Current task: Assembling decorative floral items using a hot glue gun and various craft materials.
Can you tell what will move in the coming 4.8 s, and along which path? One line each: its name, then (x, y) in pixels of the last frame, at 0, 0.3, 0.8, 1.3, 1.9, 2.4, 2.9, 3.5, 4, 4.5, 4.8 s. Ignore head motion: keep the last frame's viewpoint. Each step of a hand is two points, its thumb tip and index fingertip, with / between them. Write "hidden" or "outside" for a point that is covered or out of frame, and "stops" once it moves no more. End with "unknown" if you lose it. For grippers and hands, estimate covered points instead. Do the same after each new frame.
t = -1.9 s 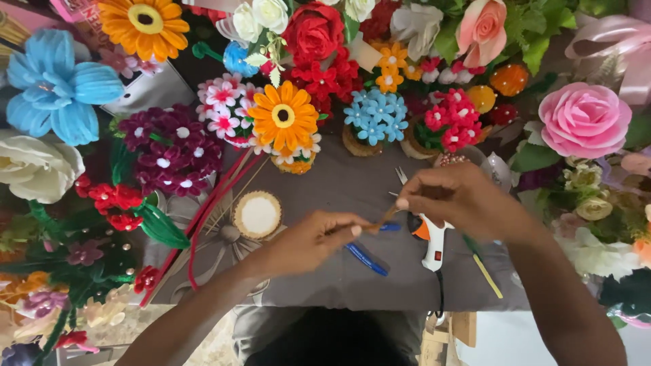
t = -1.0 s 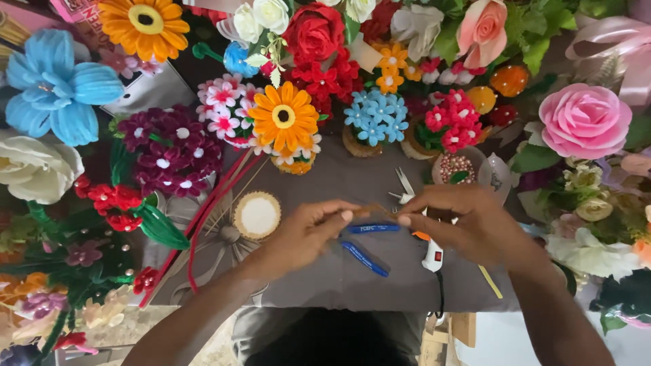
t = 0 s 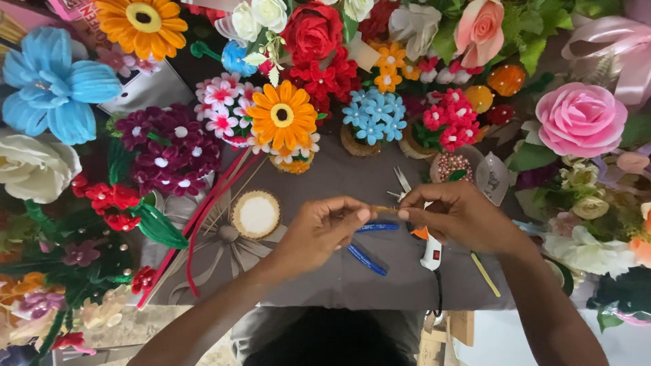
brown pipe cleaner: (374, 210) (387, 235) (373, 214) (380, 232) (391, 251) (363, 207) (366, 234) (378, 249) (360, 219) (369, 218) (380, 233)
left hand: (364, 215)/(374, 217) (378, 250)/(381, 257) (362, 220)/(370, 223) (368, 242)/(375, 248) (375, 263)/(387, 265) (353, 214)/(367, 211) (355, 238)/(363, 246) (367, 253)/(383, 255) (351, 227)/(366, 225) (366, 222)/(373, 220) (374, 235)/(379, 248)
right hand: (407, 215)/(401, 219) (397, 210)/(394, 214) (407, 224)/(392, 218) (401, 219)/(399, 221) (404, 230)/(399, 234) (397, 214)/(384, 213) (392, 226)/(387, 222) (397, 228)/(395, 233) (384, 222)/(378, 217) (393, 217)/(386, 218) (395, 227)/(395, 233)

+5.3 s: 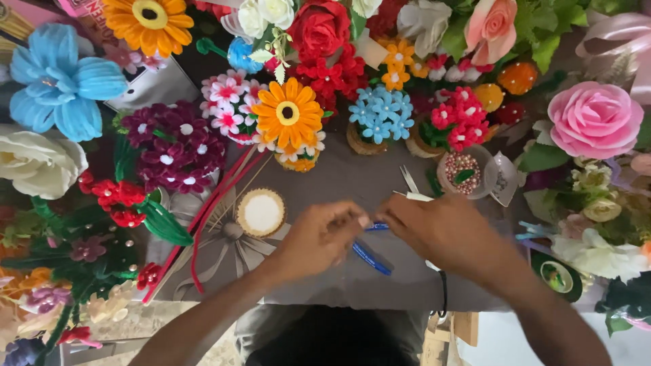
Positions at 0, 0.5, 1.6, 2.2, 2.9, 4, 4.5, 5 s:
brown pipe cleaner: (366, 222) (379, 224) (368, 214) (373, 207) (341, 255) (333, 256) (361, 222) (365, 223)
left hand: (362, 220)/(365, 232) (372, 230)/(380, 238) (360, 217)/(368, 217) (369, 222)/(372, 211) (370, 218)/(378, 221) (374, 233)/(376, 244) (319, 207)/(336, 191) (311, 197)/(327, 189)
right hand: (389, 215)/(405, 226) (394, 216)/(390, 221) (378, 212)/(376, 202) (388, 200)/(377, 201) (388, 204)/(385, 213) (396, 250)/(385, 236) (415, 249)/(409, 253) (413, 250)/(406, 261)

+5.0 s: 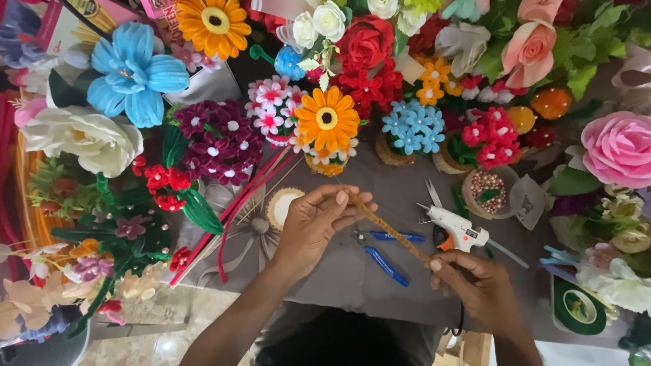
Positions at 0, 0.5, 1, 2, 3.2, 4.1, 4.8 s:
brown pipe cleaner: (391, 230) (392, 233) (400, 232) (402, 232) (390, 237) (383, 250) (409, 217)
left hand: (344, 198)/(358, 193) (344, 195)/(354, 190) (362, 207)/(367, 194) (354, 197)/(364, 189) (357, 198)/(364, 194) (366, 200)/(380, 202) (406, 213)/(408, 217)
right hand: (435, 262)/(426, 273) (438, 268)/(433, 264) (440, 264)/(428, 279) (444, 272)/(431, 283) (422, 280)/(406, 287) (397, 301)/(395, 294) (416, 212)/(414, 212)

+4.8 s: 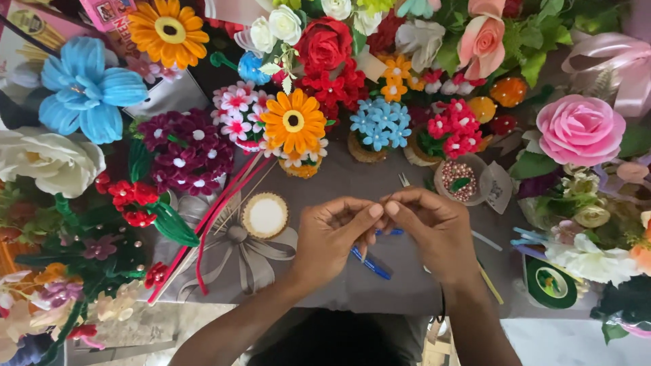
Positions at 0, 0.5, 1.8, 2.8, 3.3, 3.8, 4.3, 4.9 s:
brown pipe cleaner: (380, 211) (385, 207) (359, 249) (383, 230) (397, 215) (380, 214) (340, 292) (459, 279)
left hand: (377, 207)/(380, 211) (380, 210)/(383, 218) (383, 215)/(394, 231) (377, 232)/(385, 243) (350, 236)/(364, 248) (330, 230)/(336, 255) (327, 287)/(324, 319) (235, 291)/(205, 325)
right hand: (387, 206)/(385, 206) (389, 210)/(385, 211) (393, 210)/(391, 211) (409, 198)/(405, 208) (442, 188)/(436, 193) (467, 201)/(482, 208) (362, 303)/(346, 296) (440, 283)/(427, 281)

